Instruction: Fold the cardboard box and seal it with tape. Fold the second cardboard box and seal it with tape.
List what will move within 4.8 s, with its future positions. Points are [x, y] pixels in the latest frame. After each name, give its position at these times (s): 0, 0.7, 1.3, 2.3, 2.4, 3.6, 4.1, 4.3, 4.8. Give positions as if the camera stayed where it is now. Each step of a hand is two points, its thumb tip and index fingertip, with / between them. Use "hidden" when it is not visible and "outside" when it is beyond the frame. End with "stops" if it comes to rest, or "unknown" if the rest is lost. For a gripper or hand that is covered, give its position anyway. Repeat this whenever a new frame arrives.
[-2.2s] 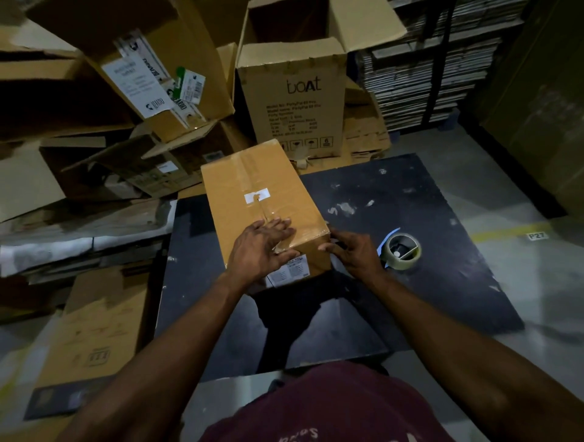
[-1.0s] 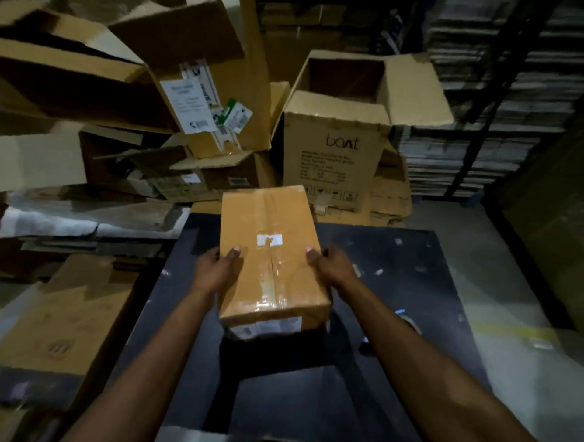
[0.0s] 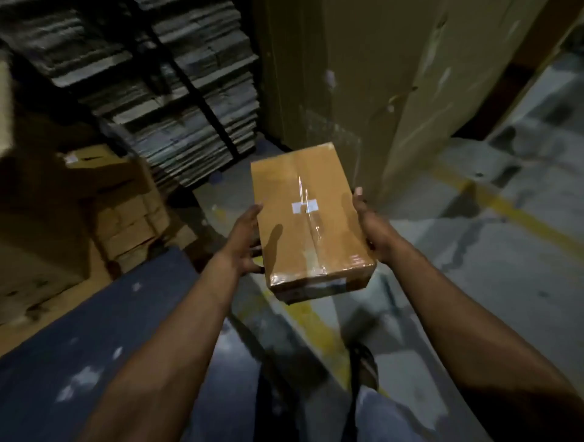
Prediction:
small brown taped box with white sticker: [310, 221] [331, 245] [333, 244] [313, 258] stops
left hand: [268, 205]/[276, 221] [334, 260]/[324, 253] [334, 282]/[328, 266] outside outside unknown
right hand: [353, 187]/[340, 207] [337, 254]/[345, 247] [347, 273]/[350, 264] outside outside unknown

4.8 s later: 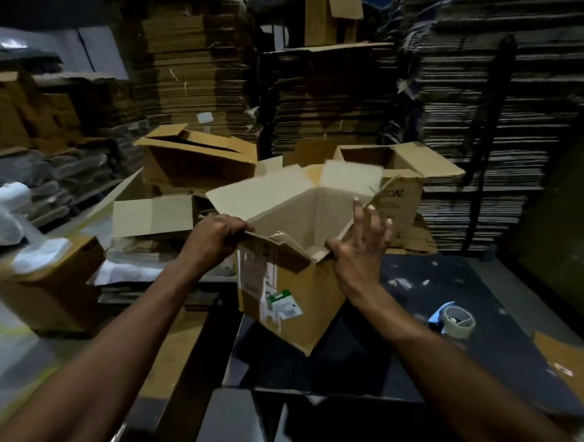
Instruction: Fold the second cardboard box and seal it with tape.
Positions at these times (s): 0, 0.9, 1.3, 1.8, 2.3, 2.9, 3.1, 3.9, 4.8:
long yellow-brown cardboard box with shipping labels: [294, 255] [297, 250] [323, 246] [339, 232] [350, 225] [331, 239] [330, 244] [327, 243] [334, 225]
left hand: [241, 241]/[252, 234] [271, 231]/[276, 217] [308, 245]/[293, 242] [332, 241]/[310, 238] [368, 212]/[351, 229] [333, 238]/[329, 236] [326, 218]/[323, 217] [362, 243]/[344, 235] [379, 241]/[351, 221]
right hand: [329, 256]/[335, 232] [278, 248]/[288, 247] [390, 226]/[397, 217] [397, 245]/[375, 211] [386, 225]/[385, 226] [339, 230]/[340, 231] [337, 234]/[338, 238] [369, 224]/[370, 215] [381, 246]/[383, 217]

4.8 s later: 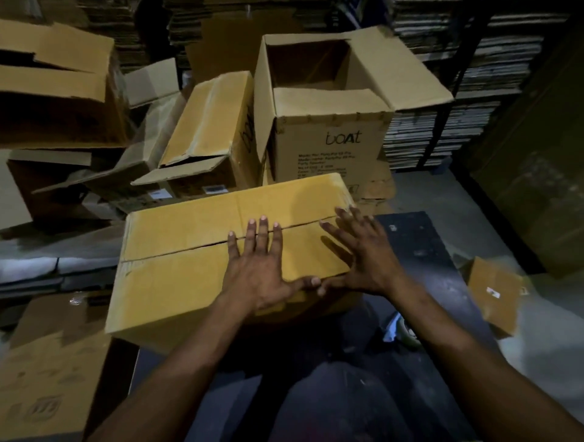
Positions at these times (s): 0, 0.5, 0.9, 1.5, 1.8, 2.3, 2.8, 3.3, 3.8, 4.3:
blue tape dispenser with clear tape roll: [401, 330] [398, 329] [343, 345] [163, 199] [164, 224] [150, 231] [139, 239] [133, 247] [123, 255] [119, 263]
left hand: [316, 275]/[274, 222] [316, 276]/[272, 224] [302, 262]/[273, 222] [149, 250]/[153, 230] [148, 248]/[157, 237] [102, 218]/[135, 238] [123, 233]/[124, 240] [97, 263]/[102, 276] [129, 266]/[131, 282] [89, 266]/[96, 261]
right hand: [320, 282]/[324, 217] [399, 317]/[391, 310] [345, 325]/[347, 321] [194, 201]/[174, 176] [193, 234]/[167, 197] [171, 242]/[161, 205] [160, 247]/[146, 208] [167, 249]/[121, 230] [131, 258]/[122, 242] [140, 262]/[126, 253]

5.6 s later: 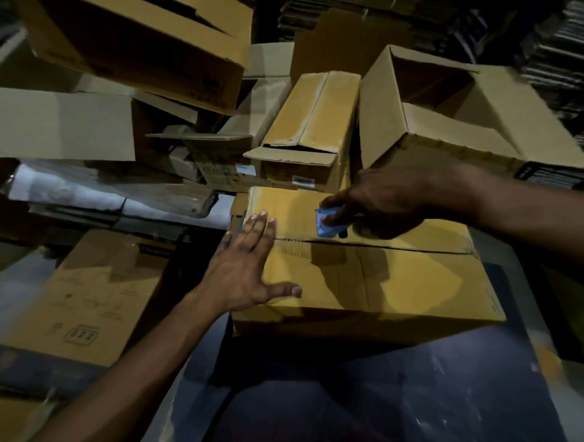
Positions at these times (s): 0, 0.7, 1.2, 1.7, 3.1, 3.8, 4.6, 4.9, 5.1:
long yellow-brown cardboard box with shipping labels: [365, 262] [345, 292] [341, 289] [341, 288] [336, 289] [333, 281] [312, 271] [324, 274] [316, 271]
blue tape dispenser with clear tape roll: [339, 223] [321, 260] [363, 275] [419, 290] [433, 306] [519, 341] [562, 369] [505, 401] [502, 388]
left hand: [299, 285]/[272, 216] [257, 271]/[254, 213] [303, 301]/[290, 233] [377, 335]/[361, 257] [356, 309]/[321, 241] [397, 347]/[370, 265] [416, 388]/[404, 289] [473, 369]/[452, 295] [448, 360]/[445, 294]
right hand: [359, 223]/[318, 219] [327, 279]/[320, 265] [358, 287]/[357, 275] [412, 296]/[384, 276] [422, 306]/[387, 290] [475, 336]/[449, 316] [514, 357]/[487, 349] [480, 408]/[463, 384] [497, 396]/[454, 369]

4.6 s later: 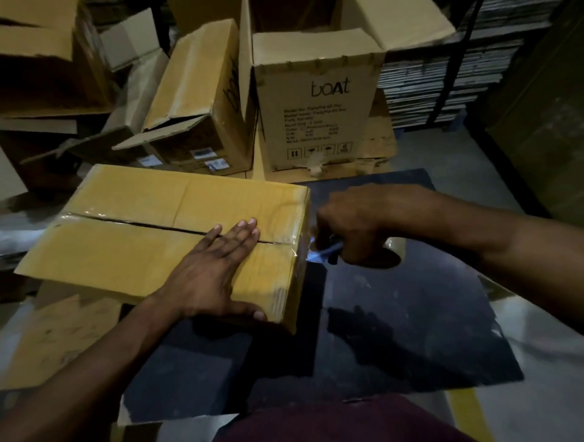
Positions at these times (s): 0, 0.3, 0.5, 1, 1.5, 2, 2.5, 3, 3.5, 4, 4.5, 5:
long yellow-brown cardboard box with shipping labels: [178, 239] [181, 238] [180, 237] [184, 240] [184, 240] [184, 240] [184, 240] [186, 232] [189, 233] [189, 231] stops
blue tape dispenser with clear tape roll: [354, 252] [355, 296] [355, 286] [368, 248] [345, 246] [351, 253] [333, 256] [351, 280] [352, 274] [357, 271] stops
left hand: [263, 311]/[256, 226] [317, 278]/[297, 216] [302, 277]/[294, 218] [299, 210]/[307, 226] [299, 232]/[299, 242] [276, 229]/[277, 242] [278, 232]/[276, 242] [267, 226]/[234, 224] [266, 238]/[264, 201] [276, 215]/[258, 186] [276, 212]/[259, 185] [265, 200]/[259, 185]
right hand: [340, 254]/[323, 255] [345, 309]/[335, 293] [363, 293]/[331, 283] [365, 260]/[342, 220] [347, 264]/[319, 230] [355, 269]/[330, 248] [344, 268]/[309, 252] [357, 282]/[335, 275] [356, 271]/[336, 258] [290, 223]/[299, 207] [291, 241]/[297, 231] [297, 236]/[309, 221]

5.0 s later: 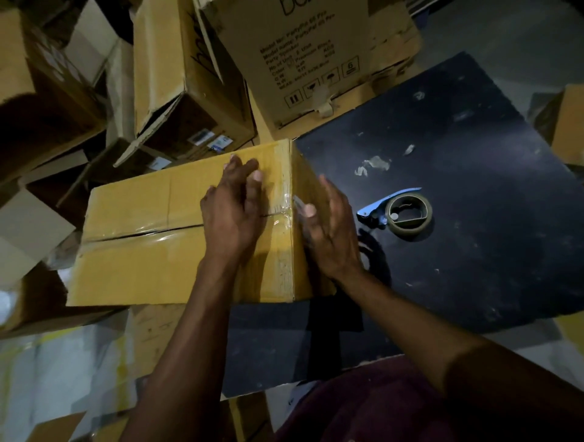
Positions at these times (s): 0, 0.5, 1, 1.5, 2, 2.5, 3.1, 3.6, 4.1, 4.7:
long yellow-brown cardboard box with shipping labels: [196, 228] [199, 236] [217, 218] [167, 252] [185, 244] [181, 236] [212, 236] [221, 230] [219, 237] [212, 274]
blue tape dispenser with clear tape roll: [401, 213] [401, 213] [401, 213] [401, 213] [401, 213] [401, 213] [401, 213] [401, 213] [404, 226] [386, 328]
left hand: [260, 172]/[252, 155] [164, 216]/[152, 200] [145, 280]/[135, 246] [47, 352]/[112, 288] [141, 307]/[163, 295] [79, 302]/[76, 294] [157, 283]/[132, 253] [210, 276]/[166, 256] [258, 271]/[223, 248] [289, 345]/[328, 344]
right hand: [310, 201]/[323, 176] [266, 188]/[278, 154] [185, 187]/[180, 156] [134, 276]/[134, 248] [144, 267]/[145, 239] [116, 239]/[125, 216] [249, 207]/[298, 186] [350, 187]/[362, 197] [416, 217]/[413, 206] [412, 310]/[385, 295]

